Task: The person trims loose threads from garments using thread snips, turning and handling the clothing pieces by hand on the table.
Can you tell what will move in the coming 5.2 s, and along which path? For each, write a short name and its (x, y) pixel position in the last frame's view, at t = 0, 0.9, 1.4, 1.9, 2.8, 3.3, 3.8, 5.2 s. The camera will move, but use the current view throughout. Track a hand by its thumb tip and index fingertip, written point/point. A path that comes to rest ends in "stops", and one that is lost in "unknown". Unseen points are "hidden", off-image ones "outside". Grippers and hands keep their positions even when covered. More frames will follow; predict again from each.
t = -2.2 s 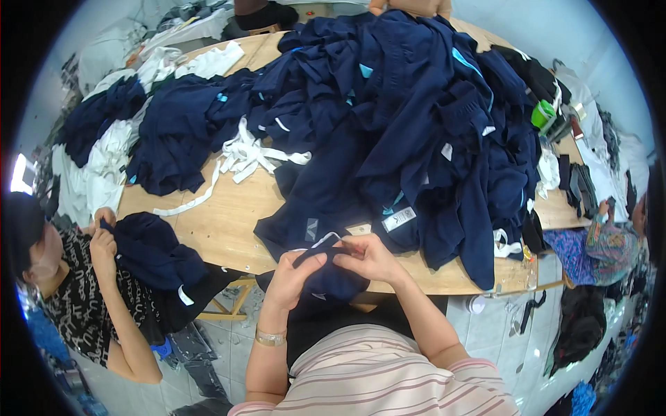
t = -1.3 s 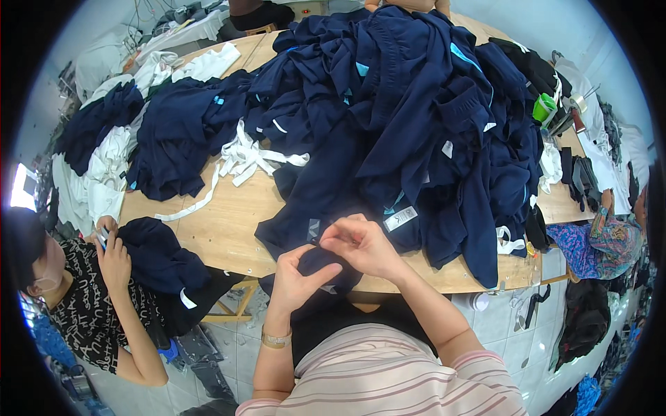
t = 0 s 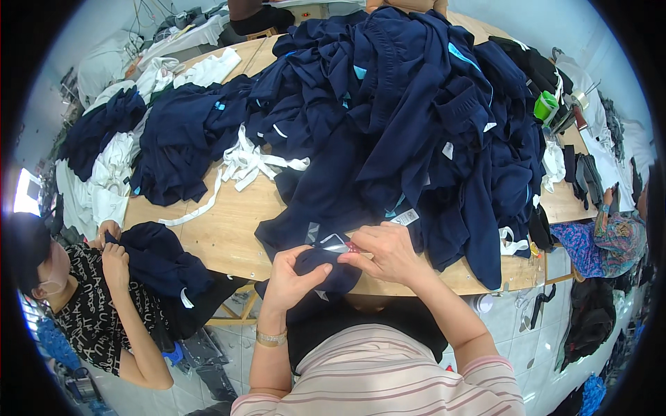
red-handled thread snips: (346, 248) (349, 214) (335, 236) (377, 208) (341, 255) (349, 239) (366, 237) (354, 244)
left hand: (328, 268)/(328, 260) (305, 254)/(308, 239) (314, 257)/(310, 244) (327, 266)/(312, 249) (330, 263)/(314, 250) (329, 265)/(316, 247) (318, 256)/(318, 244) (309, 241)/(310, 232)
right hand: (340, 259)/(360, 249) (334, 227)/(337, 235) (322, 248)/(322, 243) (377, 216)/(363, 228) (336, 266)/(355, 258) (333, 250)/(338, 244) (351, 241)/(357, 243) (339, 266)/(342, 255)

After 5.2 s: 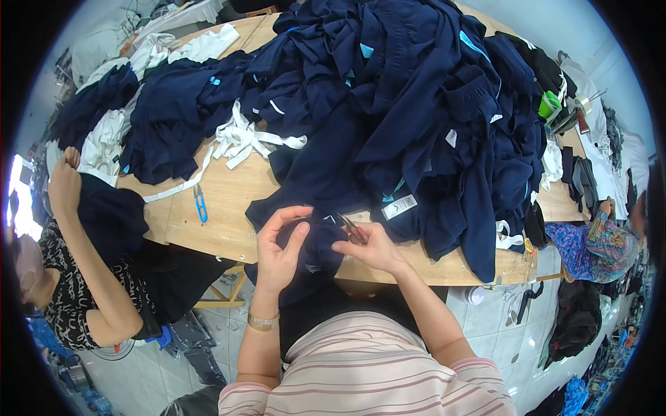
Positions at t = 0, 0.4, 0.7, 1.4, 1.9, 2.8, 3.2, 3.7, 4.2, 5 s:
navy blue garment: (314, 256) (307, 242) (297, 197) (278, 202) (306, 246) (344, 244) (338, 244) (340, 247) (339, 259) (333, 256)
red-handled thread snips: (351, 228) (349, 222) (375, 189) (376, 157) (370, 236) (370, 193) (373, 204) (350, 196) (342, 222) (354, 192)
left hand: (305, 223)/(307, 213) (313, 214)/(304, 186) (258, 116)/(249, 113) (204, 168)/(178, 171) (245, 250)/(242, 244) (333, 263)/(324, 217) (330, 255)/(316, 241) (329, 256)/(312, 247) (325, 257)/(319, 249) (321, 258)/(313, 238)
right hand: (334, 250)/(337, 238) (337, 211)/(345, 209) (313, 195)/(356, 169) (356, 175)/(354, 171) (356, 236)/(352, 248) (370, 201)/(350, 205) (352, 214)/(353, 218) (337, 210)/(341, 215) (325, 228)/(330, 224) (341, 207)/(339, 218)

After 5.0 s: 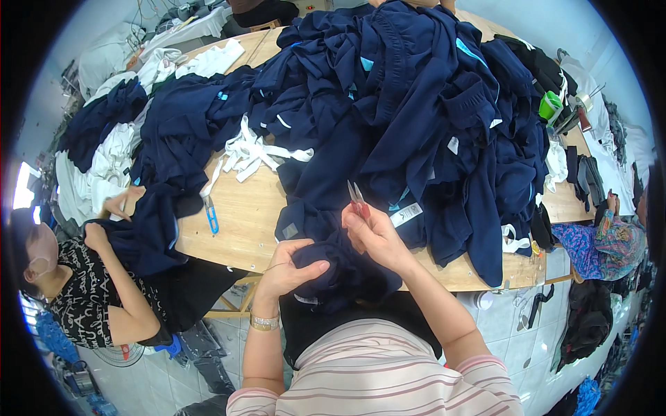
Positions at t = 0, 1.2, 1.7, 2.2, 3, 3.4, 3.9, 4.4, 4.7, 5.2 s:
navy blue garment: (339, 264) (338, 267) (337, 276) (340, 270) (337, 262) (329, 264) stops
red-handled thread snips: (358, 202) (344, 219) (325, 254) (348, 237) (362, 201) (338, 245) (328, 250) (325, 250) stops
left hand: (327, 266)/(319, 248) (323, 262)/(318, 243) (323, 265)/(314, 243) (325, 263)/(322, 255) (321, 231)/(318, 229) (310, 222)/(307, 224) (316, 223)/(309, 223) (316, 223)/(310, 223) (313, 222)/(307, 222) (305, 212)/(300, 214)
right hand: (346, 216)/(344, 227) (339, 232)/(339, 227) (345, 247)/(336, 236) (341, 245)/(342, 241) (349, 211)/(347, 220) (339, 243)/(345, 252) (329, 251)/(342, 256) (325, 255)/(344, 255) (328, 248)/(341, 252) (325, 250)/(334, 257)

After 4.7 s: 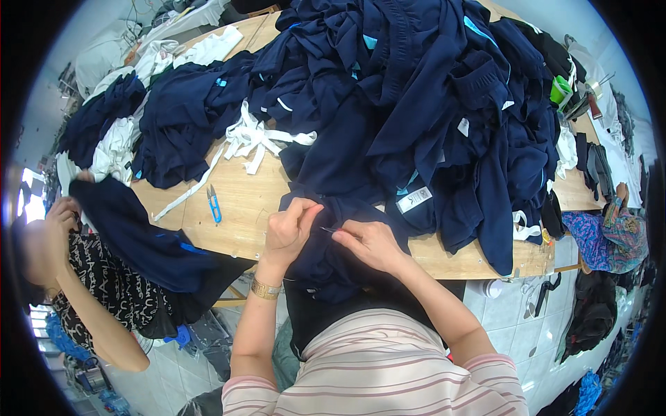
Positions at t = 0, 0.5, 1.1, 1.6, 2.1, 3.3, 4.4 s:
navy blue garment: (333, 254) (332, 254) (329, 254) (327, 252) (328, 251) (347, 257) (351, 258)
red-handled thread snips: (333, 232) (329, 234) (329, 242) (328, 241) (340, 235) (343, 220) (381, 189)
left hand: (317, 208)/(311, 208) (309, 198)/(304, 200) (313, 197)/(306, 197) (309, 197)/(302, 196) (277, 215)/(267, 218) (349, 245)/(343, 235) (347, 238)/(344, 233)
right hand: (334, 235)/(347, 238) (331, 237)/(340, 244) (323, 249)/(347, 249) (325, 247)/(345, 244) (329, 260)/(342, 243) (351, 227)/(352, 218) (354, 222)/(369, 201)

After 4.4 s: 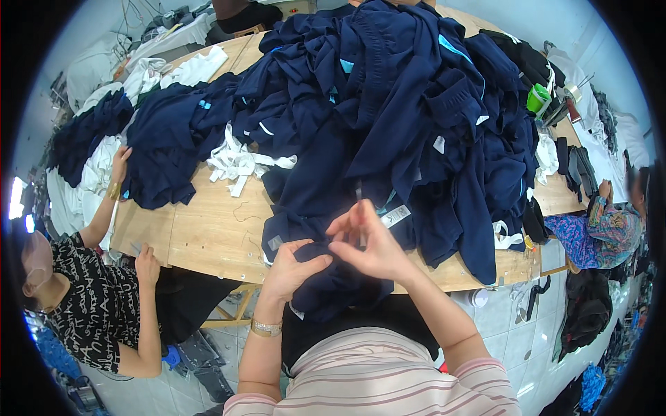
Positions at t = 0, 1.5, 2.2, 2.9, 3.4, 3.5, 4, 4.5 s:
red-handled thread snips: (361, 210) (347, 247) (342, 248) (345, 250) (346, 250) (350, 247) stops
right hand: (336, 243)/(350, 222) (347, 259)/(366, 251) (343, 260)/(364, 251) (346, 262)/(366, 253) (347, 262)/(367, 253) (349, 260)/(369, 253) (351, 257)/(371, 250) (352, 258)/(372, 247)

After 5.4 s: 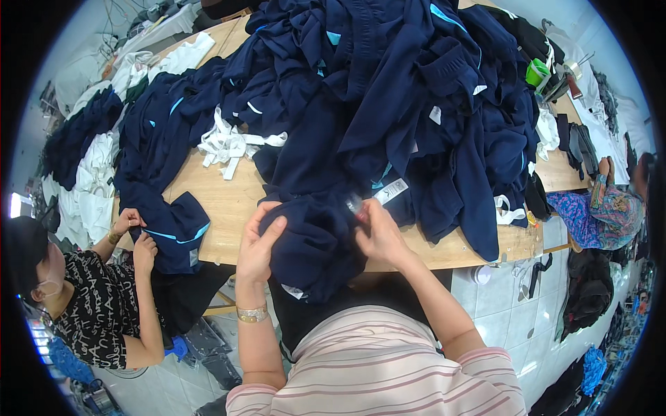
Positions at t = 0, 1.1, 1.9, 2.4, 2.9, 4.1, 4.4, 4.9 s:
navy blue garment: (314, 245) (327, 242) (330, 249) (331, 253) (327, 258) (328, 263) (332, 262) (331, 254)
red-handled thread snips: (358, 209) (388, 185) (384, 181) (373, 160) (347, 201) (326, 189) (328, 194) (345, 209)
left hand: (285, 219)/(286, 210) (331, 231)/(324, 224) (310, 228)/(303, 220) (313, 244)/(301, 225) (323, 249)/(305, 227) (306, 228)/(304, 220) (316, 223)/(312, 216) (310, 215)/(309, 215)
right hand: (357, 230)/(364, 209) (358, 194)/(376, 192) (360, 192)/(371, 191) (340, 187)/(362, 183) (319, 209)/(335, 198) (311, 213)/(325, 201) (315, 211)/(332, 200) (343, 220)/(358, 218)

